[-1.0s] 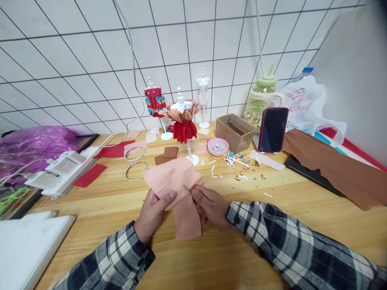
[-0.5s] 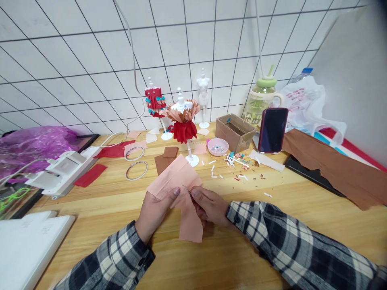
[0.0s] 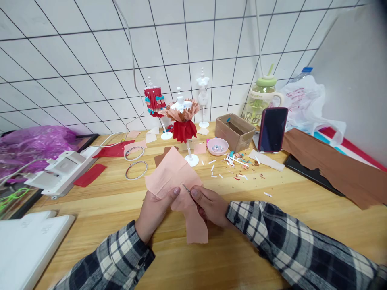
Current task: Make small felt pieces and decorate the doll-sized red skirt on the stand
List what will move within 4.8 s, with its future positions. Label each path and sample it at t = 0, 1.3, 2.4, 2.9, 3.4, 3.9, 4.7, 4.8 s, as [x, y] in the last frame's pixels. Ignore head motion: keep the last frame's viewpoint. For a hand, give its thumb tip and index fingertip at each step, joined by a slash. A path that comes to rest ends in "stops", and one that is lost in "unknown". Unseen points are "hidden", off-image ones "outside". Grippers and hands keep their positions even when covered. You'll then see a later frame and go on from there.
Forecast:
pink felt piece: [176, 184] [176, 186] [180, 193] [180, 196] [179, 199] [178, 192] [175, 187] [175, 187]
left hand: [179, 188]/[172, 171] [184, 192]/[180, 175] [176, 186]/[174, 173] [171, 188]/[173, 171] [177, 189]/[183, 183] [179, 186]/[178, 174] [179, 185]/[175, 175] [179, 185]/[175, 175]
right hand: [190, 188]/[194, 203] [190, 188]/[190, 204] [190, 188]/[187, 201] [189, 192]/[190, 205] [189, 192]/[189, 204] [191, 188]/[192, 202] stops

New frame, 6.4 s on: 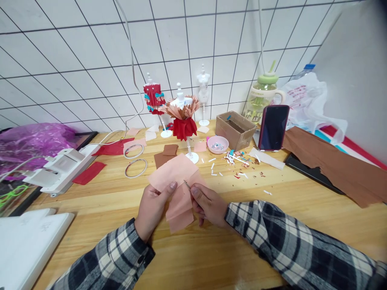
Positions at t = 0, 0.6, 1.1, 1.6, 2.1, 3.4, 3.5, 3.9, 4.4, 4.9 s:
pink felt piece: [176, 185] [176, 183] [180, 185] [181, 185] [179, 185] [181, 186] [181, 186] [182, 187] stops
left hand: [177, 183]/[177, 172] [177, 183]/[178, 171] [184, 188]/[184, 183] [181, 190]/[182, 180] [181, 187]/[181, 176] [186, 191]/[188, 180] [187, 191]/[188, 180] [179, 187]/[185, 178] [181, 186]/[179, 176] [181, 184]/[180, 184]

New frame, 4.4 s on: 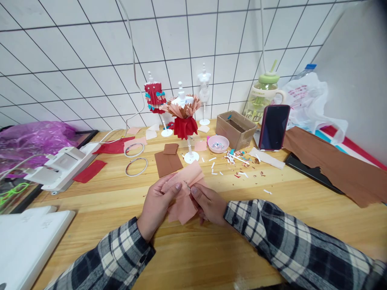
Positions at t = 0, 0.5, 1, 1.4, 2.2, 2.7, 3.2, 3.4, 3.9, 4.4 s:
left hand: [182, 185]/[180, 175] [181, 183]/[181, 182] [181, 182]/[180, 185] [179, 182]/[178, 185] [185, 187]/[179, 181] [185, 187]/[180, 186] [184, 185]/[183, 188] [184, 184]/[182, 188] [184, 186]/[180, 189] [187, 188]/[183, 192]

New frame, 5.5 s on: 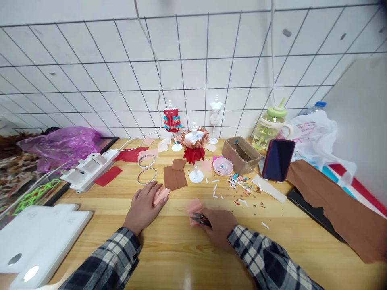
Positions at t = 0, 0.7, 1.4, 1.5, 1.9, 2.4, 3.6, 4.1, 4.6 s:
long pink felt strip: [194, 210] [194, 210] [194, 210] [194, 210] [185, 214] [164, 200] [199, 219] [193, 212] [191, 214]
black thread snips: [201, 219] [199, 212] [207, 204] [216, 198] [230, 189] hidden [233, 192] stops
left hand: [166, 197]/[164, 186] [166, 185]/[158, 176] [148, 188]/[149, 181] [166, 207]/[168, 202] [178, 213]/[180, 213] [146, 204]/[149, 201] [179, 224]/[181, 220] [177, 223]/[178, 218] [175, 227]/[176, 217]
right hand: [197, 224]/[200, 217] [204, 219]/[199, 211] [206, 202]/[202, 204] [218, 195]/[214, 193] [229, 196]/[224, 187] [226, 206]/[216, 194] [226, 236]/[218, 224] [211, 226]/[209, 217] [210, 219]/[208, 218]

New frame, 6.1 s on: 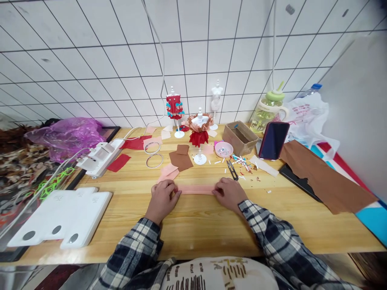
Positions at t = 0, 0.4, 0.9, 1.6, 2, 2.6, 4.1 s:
long pink felt strip: [196, 189] [196, 189] [196, 189] [196, 190] [196, 191] [205, 191] [200, 190]
left hand: [179, 192]/[177, 193] [179, 190]/[178, 182] [208, 219]/[206, 194] [204, 217]/[200, 194] [204, 217]/[200, 194] [201, 214]/[199, 194] [210, 214]/[211, 198]
right hand: [214, 191]/[217, 193] [213, 191]/[217, 193] [212, 191]/[216, 193] [212, 192]/[217, 194] [212, 191]/[217, 194] [229, 197]/[228, 195] [218, 204]/[214, 187]

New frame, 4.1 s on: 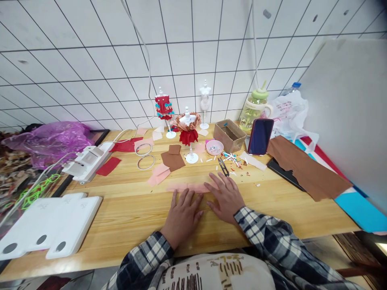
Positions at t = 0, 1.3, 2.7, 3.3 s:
left hand: [203, 211]/[203, 195] [204, 213]/[206, 194] [213, 211]/[212, 194] [211, 212]/[211, 193]
right hand: [210, 201]/[206, 184] [219, 192]/[219, 190] [221, 199]/[214, 187] [220, 207]/[211, 190]

